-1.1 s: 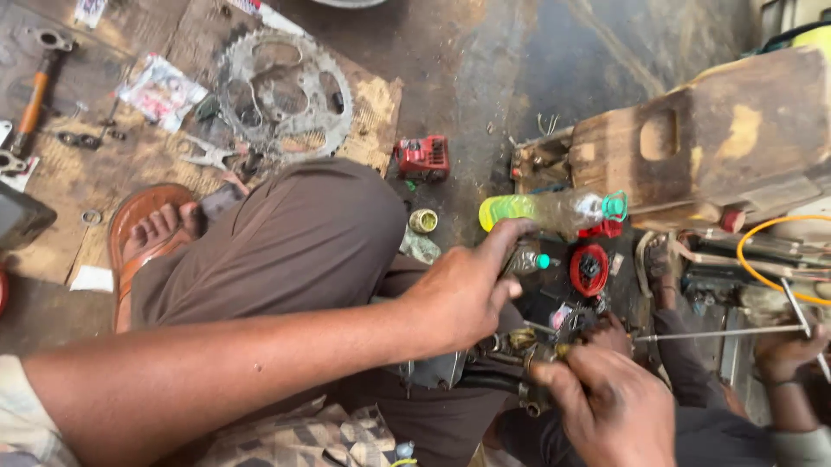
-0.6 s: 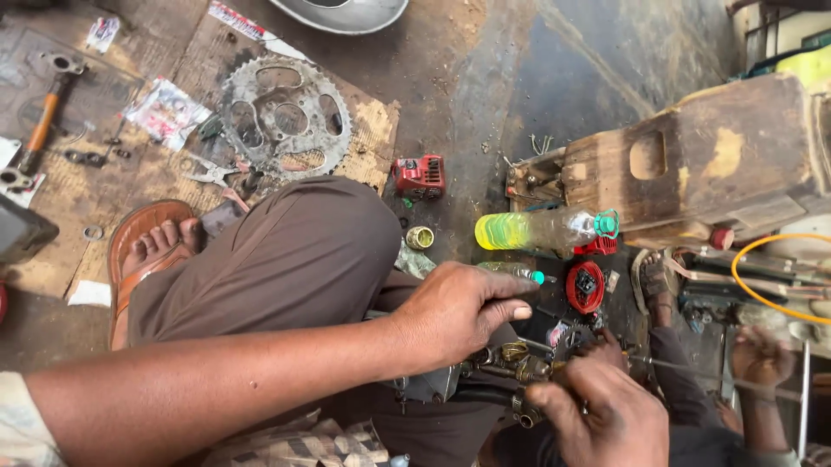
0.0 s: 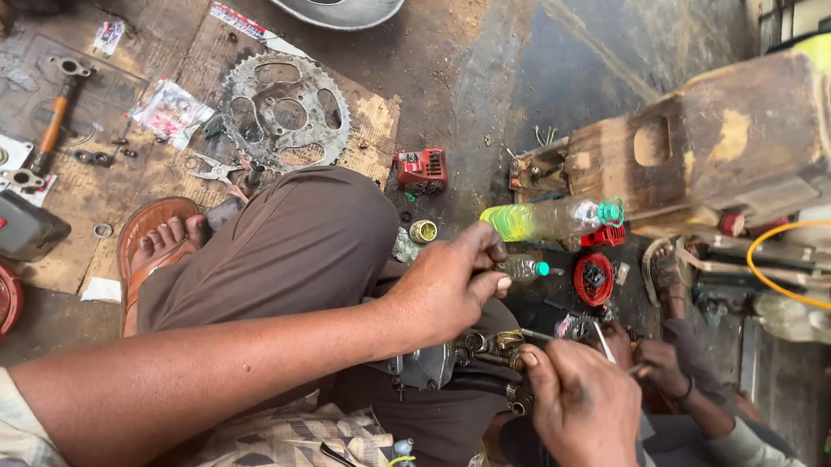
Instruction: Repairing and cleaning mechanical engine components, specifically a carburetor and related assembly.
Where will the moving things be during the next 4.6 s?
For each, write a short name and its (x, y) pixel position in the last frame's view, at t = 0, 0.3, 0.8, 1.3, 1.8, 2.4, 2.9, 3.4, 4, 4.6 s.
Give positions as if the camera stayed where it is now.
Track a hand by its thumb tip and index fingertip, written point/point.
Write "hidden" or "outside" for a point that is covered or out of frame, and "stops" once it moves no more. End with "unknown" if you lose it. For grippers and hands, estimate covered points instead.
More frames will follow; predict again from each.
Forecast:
grey metal pump assembly with brass fittings: (454, 361) (404, 312) (404, 312) (452, 356) (347, 314) (329, 109) (263, 168) (411, 274) (453, 350) (432, 342)
thin metal rod: hidden hidden hidden hidden hidden hidden hidden hidden (547, 401) (514, 348)
left hand: (504, 278)/(497, 263) (579, 340)/(597, 315) (565, 312)/(559, 308) (393, 429)/(463, 319) (321, 316)/(343, 248) (251, 103)/(286, 84) (215, 157)/(228, 153) (352, 279)/(369, 242) (430, 377)/(443, 298) (449, 390)/(483, 334)
right hand: (525, 352)/(552, 366) (575, 348)/(607, 309) (577, 356)/(580, 331) (571, 347)/(566, 331) (569, 277)/(561, 265) (450, 284)/(443, 275) (501, 315)/(495, 303) (580, 377)/(571, 366) (593, 411)/(618, 409) (547, 351)/(573, 356)

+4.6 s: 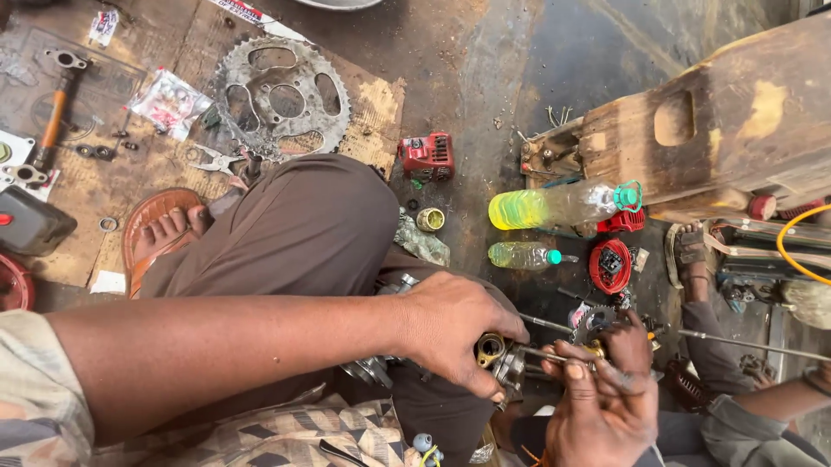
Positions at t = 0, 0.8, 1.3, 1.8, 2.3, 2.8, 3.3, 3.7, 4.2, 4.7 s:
grey metal pump assembly with brass fittings: (474, 357) (439, 348) (439, 352) (442, 349) (444, 350) (448, 352) (452, 355) (447, 343) stops
thin metal rod: (552, 357) (492, 330) hidden hidden hidden hidden hidden hidden hidden hidden
left hand: (486, 401)/(520, 342) (481, 318)/(501, 328) (493, 339)/(506, 338) (489, 336)/(495, 334) (489, 333)/(493, 324) (491, 344)/(499, 345) (492, 334)/(509, 335) (474, 300)/(489, 308) (486, 290)/(484, 287) (489, 288)/(480, 284)
right hand: (588, 361)/(616, 368) (540, 374)/(542, 355) (538, 362)/(539, 347) (538, 367)/(546, 357) (549, 344)/(565, 363) (557, 359)/(557, 375) (560, 353)/(563, 369) (553, 351)/(555, 359) (550, 351)/(558, 372) (550, 342)/(557, 354)

